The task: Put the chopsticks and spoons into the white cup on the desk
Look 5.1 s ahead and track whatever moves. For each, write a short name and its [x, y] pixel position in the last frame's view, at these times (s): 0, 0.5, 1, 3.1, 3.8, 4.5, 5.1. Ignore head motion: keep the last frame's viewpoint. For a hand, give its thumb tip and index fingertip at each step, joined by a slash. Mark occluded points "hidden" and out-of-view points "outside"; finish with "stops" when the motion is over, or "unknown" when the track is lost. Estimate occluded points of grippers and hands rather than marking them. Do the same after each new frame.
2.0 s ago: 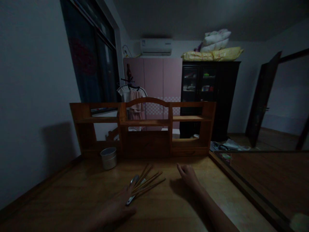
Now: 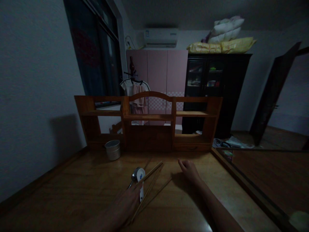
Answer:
white cup: [113, 150] [113, 150] [113, 150] hidden [173, 158] stops
left hand: [138, 194]/[145, 183] [137, 181]/[138, 175] unknown
right hand: [178, 160]/[184, 170] [178, 160]/[185, 170] [178, 160]/[185, 170] [182, 157]/[187, 167] [191, 153]/[192, 164] [189, 154]/[190, 165] [183, 156]/[187, 167]

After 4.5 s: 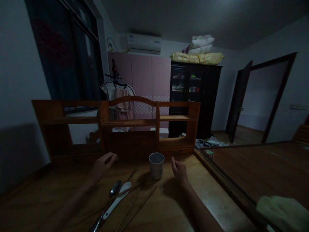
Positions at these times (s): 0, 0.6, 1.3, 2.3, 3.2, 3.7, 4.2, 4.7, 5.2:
left hand: [118, 157]/[119, 157] [106, 168]/[106, 168] [107, 170]/[107, 169] [108, 170]/[107, 169] [107, 169]/[108, 167] stops
right hand: [172, 159]/[174, 170] [167, 162]/[171, 173] [165, 164]/[170, 174] stops

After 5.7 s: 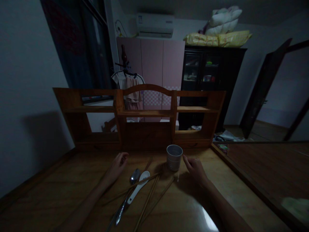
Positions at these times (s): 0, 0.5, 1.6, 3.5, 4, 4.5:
bunch of wooden chopsticks: [151, 199] [151, 199] [153, 199] [151, 227] outside [141, 222]
left hand: [127, 159]/[129, 155] [127, 159]/[128, 159] [150, 227]/[155, 216] unknown

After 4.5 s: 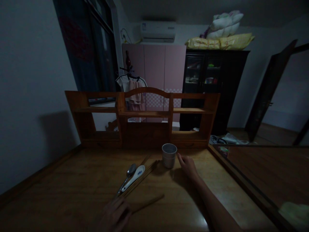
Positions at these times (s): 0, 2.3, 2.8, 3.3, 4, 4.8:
bunch of wooden chopsticks: [134, 210] [159, 165] [162, 167] [166, 168] [166, 165] [178, 153]
wooden chopstick: [136, 186] [136, 186] [136, 186] [136, 186] [139, 178] [141, 170]
left hand: [126, 214]/[131, 214] [161, 174]/[165, 170] [163, 181]/[166, 183] [164, 181]/[168, 184] [148, 172]/[152, 170] [149, 157]/[150, 162]
right hand: [178, 155]/[181, 165] [153, 151]/[152, 150] [156, 153]/[158, 153] [164, 155]/[164, 156] [167, 154]/[167, 156] [179, 140]/[178, 142]

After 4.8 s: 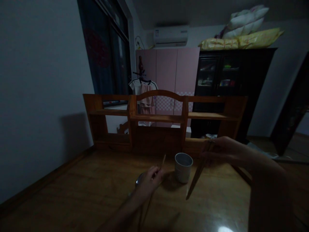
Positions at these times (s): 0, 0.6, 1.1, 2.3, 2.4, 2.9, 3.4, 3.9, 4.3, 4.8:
bunch of wooden chopsticks: [199, 170] [185, 165] [185, 169] [178, 176] stops
wooden chopstick: [154, 187] [173, 175] [174, 174] [177, 175] [177, 176] stops
left hand: [162, 170]/[163, 176] [175, 173]/[178, 172] [176, 177]/[178, 178] [180, 182]/[184, 182] [181, 183]/[185, 183] [182, 184]/[186, 189] [182, 186]/[185, 194] [182, 185]/[183, 193] [184, 185]/[184, 194] [185, 186]/[183, 193]
right hand: [205, 156]/[201, 158] [187, 154]/[187, 157] [186, 155]/[186, 158] [181, 167]/[180, 165] [181, 168]/[180, 167] [180, 170]/[178, 169] [179, 168]/[178, 168] [178, 168]/[180, 169] [179, 167]/[178, 168] [180, 167]/[178, 167]

